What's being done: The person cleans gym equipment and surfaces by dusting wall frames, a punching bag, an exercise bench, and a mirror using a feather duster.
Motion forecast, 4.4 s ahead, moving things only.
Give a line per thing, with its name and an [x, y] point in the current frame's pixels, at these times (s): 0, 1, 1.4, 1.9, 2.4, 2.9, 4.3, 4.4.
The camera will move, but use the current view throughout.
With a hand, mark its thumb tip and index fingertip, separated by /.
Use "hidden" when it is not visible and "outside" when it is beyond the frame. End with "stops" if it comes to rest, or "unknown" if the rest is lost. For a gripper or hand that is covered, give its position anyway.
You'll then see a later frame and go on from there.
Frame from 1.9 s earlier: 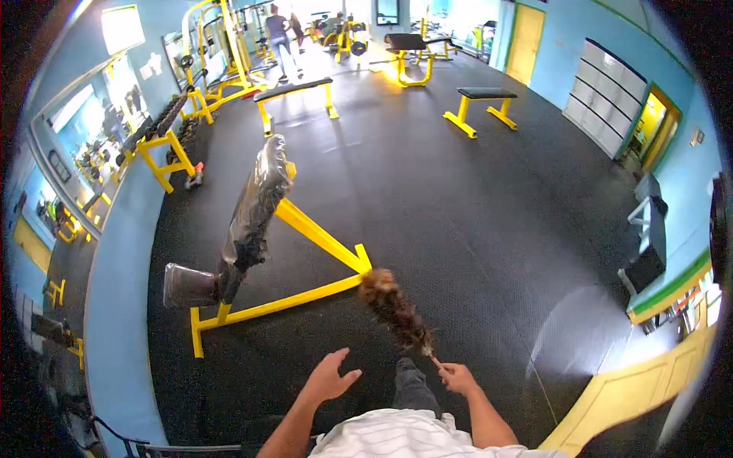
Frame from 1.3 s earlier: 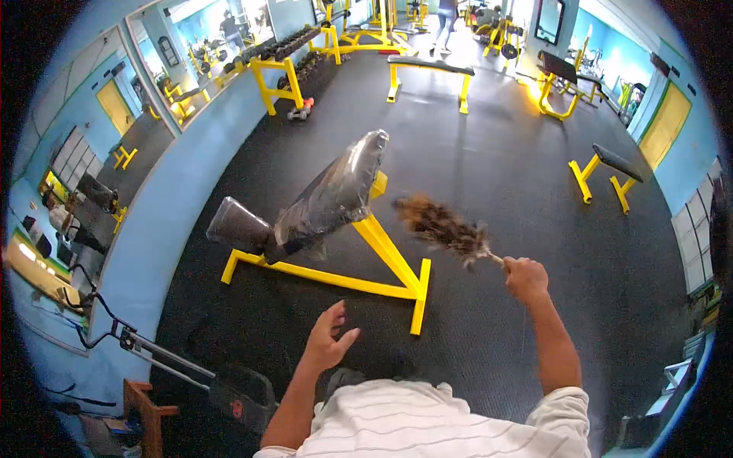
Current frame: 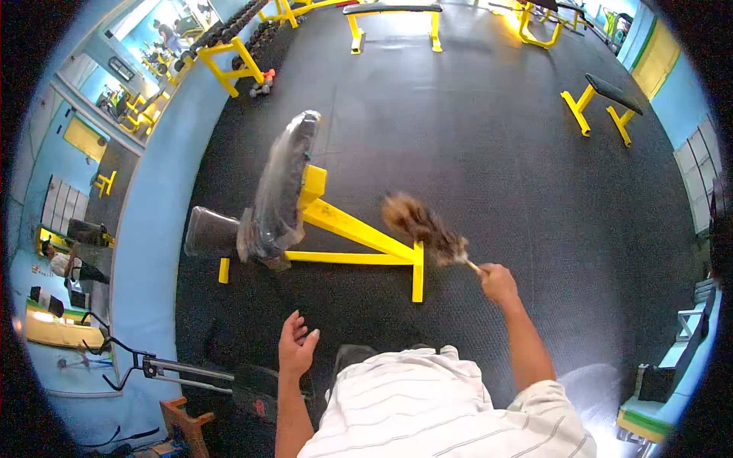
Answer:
brown feather duster: [427, 230] [340, 199] [322, 184] [348, 315] [390, 177] [407, 216] [373, 195] [345, 191]
left hand: [316, 335]/[296, 314] [346, 252]/[338, 231] [316, 286]/[307, 290] [390, 380]/[369, 379] [452, 429]/[438, 426] [449, 419]/[434, 419] [385, 210]/[369, 222] [376, 206]/[361, 219]
right hand: [479, 274]/[479, 273] [397, 254]/[397, 256] [357, 273]/[356, 276] [453, 401]/[447, 398] [433, 320]/[430, 311] [480, 260]/[477, 258] [438, 188]/[435, 189] [428, 179]/[418, 181]

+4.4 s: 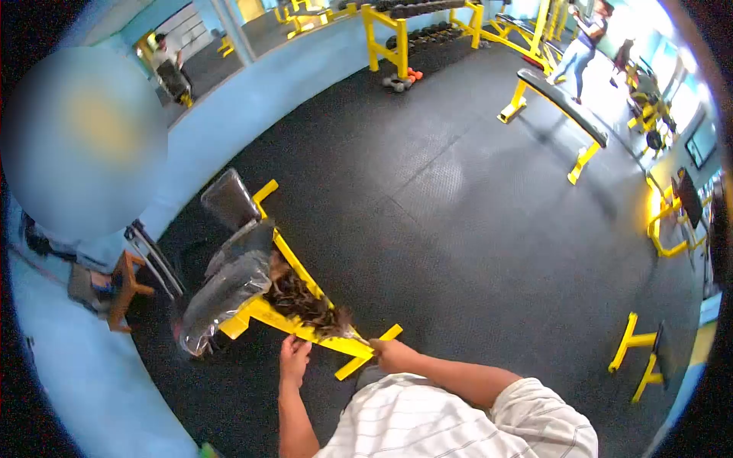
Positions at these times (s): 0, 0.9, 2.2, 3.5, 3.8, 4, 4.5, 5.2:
brown feather duster: [307, 305] [442, 212] [614, 227] [634, 426] [632, 433] [638, 445] hidden hidden
left hand: [309, 344]/[299, 335] [398, 254]/[393, 250] [583, 195]/[580, 199] [660, 368]/[658, 367] [646, 381]/[642, 379] [647, 389]/[645, 388] [652, 421]/[649, 419] unknown
right hand: [377, 358]/[371, 349] [466, 228]/[469, 235] [589, 239]/[585, 237] [627, 402]/[625, 401] [625, 416]/[622, 415] [629, 437]/[627, 437] [638, 448]/[635, 448] unknown

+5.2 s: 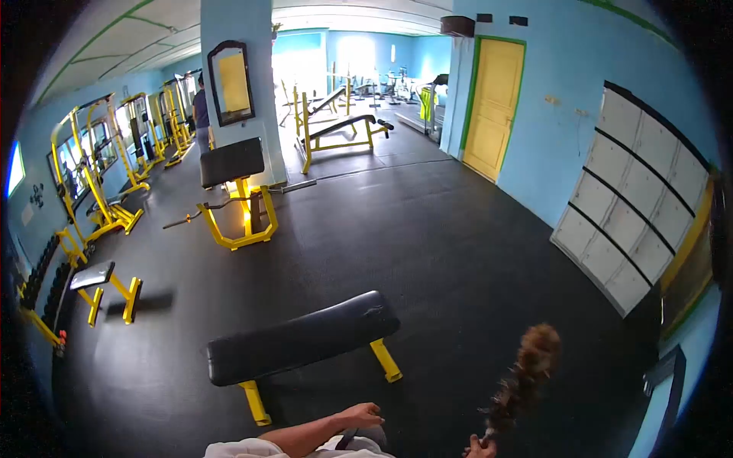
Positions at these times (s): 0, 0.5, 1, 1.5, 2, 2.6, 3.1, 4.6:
brown feather duster: [521, 380] [514, 289] [453, 224] [406, 181] [385, 172] [322, 141] [322, 144] [258, 89]
left hand: [383, 421]/[376, 413] [462, 336]/[455, 344] unknown
right hand: [472, 439]/[475, 443] [519, 340]/[512, 347] unknown

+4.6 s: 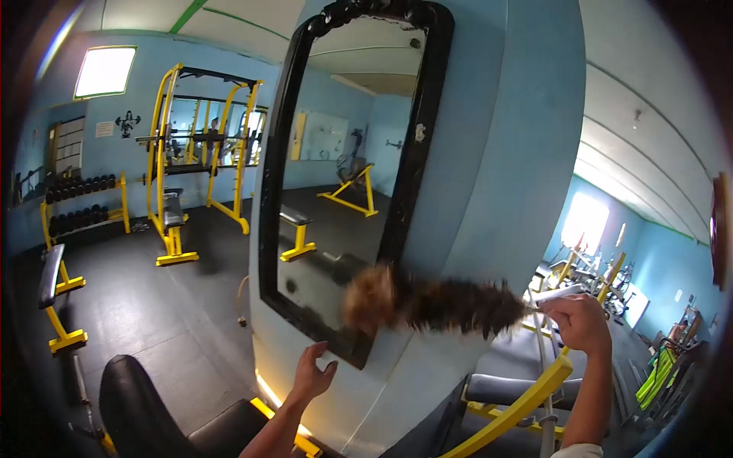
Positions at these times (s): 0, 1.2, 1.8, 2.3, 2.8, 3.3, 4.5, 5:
brown feather duster: [435, 306] [452, 15] [342, 13] [279, 132] [278, 240] [275, 291] [357, 374] [378, 403]
left hand: [336, 364]/[326, 346] [383, 276]/[385, 234] [336, 306]/[338, 266] [303, 320]/[295, 285] [289, 342]/[273, 312] [286, 358]/[266, 330] [319, 378]/[302, 355] [326, 389]/[313, 365]
right hand: [557, 309]/[550, 303] [550, 87]/[547, 91] [384, 63]/[390, 66] [332, 148]/[338, 150] [327, 282]/[328, 280] [321, 338]/[322, 335] [440, 402]/[434, 395] [456, 429]/[451, 421]

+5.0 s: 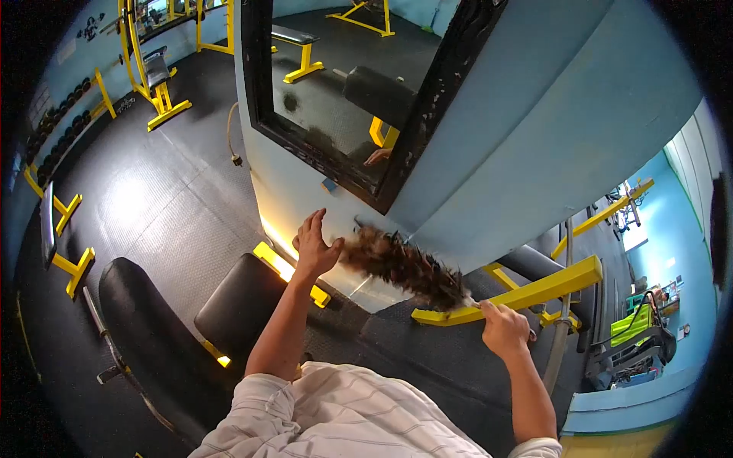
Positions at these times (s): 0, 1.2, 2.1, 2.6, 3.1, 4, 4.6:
brown feather duster: [404, 264] [415, 202] [371, 311] [376, 276] [354, 330] [303, 413] [375, 441]
left hand: [339, 242]/[323, 209] [360, 229]/[357, 195] [356, 220]/[349, 200] [386, 316]/[364, 298] [365, 370]/[340, 358] [306, 449]/[285, 438] [339, 441]/[318, 430]
right hand: [490, 317]/[487, 304] [439, 330]/[442, 320] [409, 366]/[409, 360] [425, 335]/[422, 328] [401, 350]/[401, 348] [357, 428]/[359, 425] [419, 457]/[419, 452]

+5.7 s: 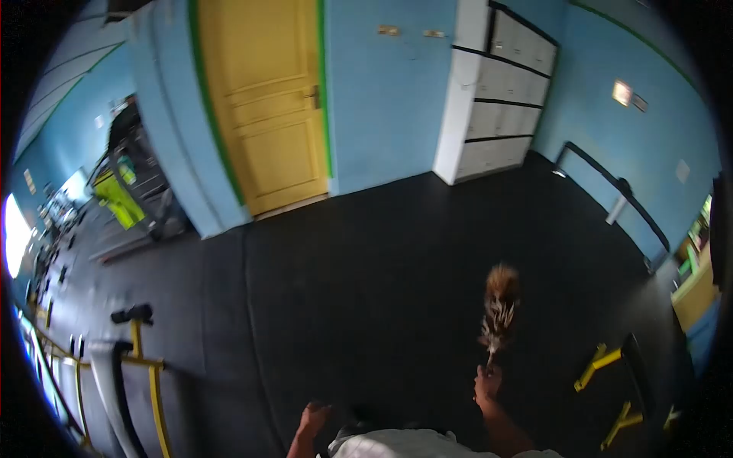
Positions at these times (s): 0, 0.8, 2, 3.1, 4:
brown feather duster: [498, 311] [523, 231] [580, 201] [644, 274] [682, 296]
left hand: [330, 407]/[322, 405] [457, 293]/[456, 290] [550, 230]/[548, 235] [611, 252]/[609, 257] [656, 285]/[654, 289]
right hand: [481, 372]/[486, 369] [489, 275]/[487, 281] [562, 221]/[560, 222] [622, 252]/[620, 253] [667, 282]/[665, 283]

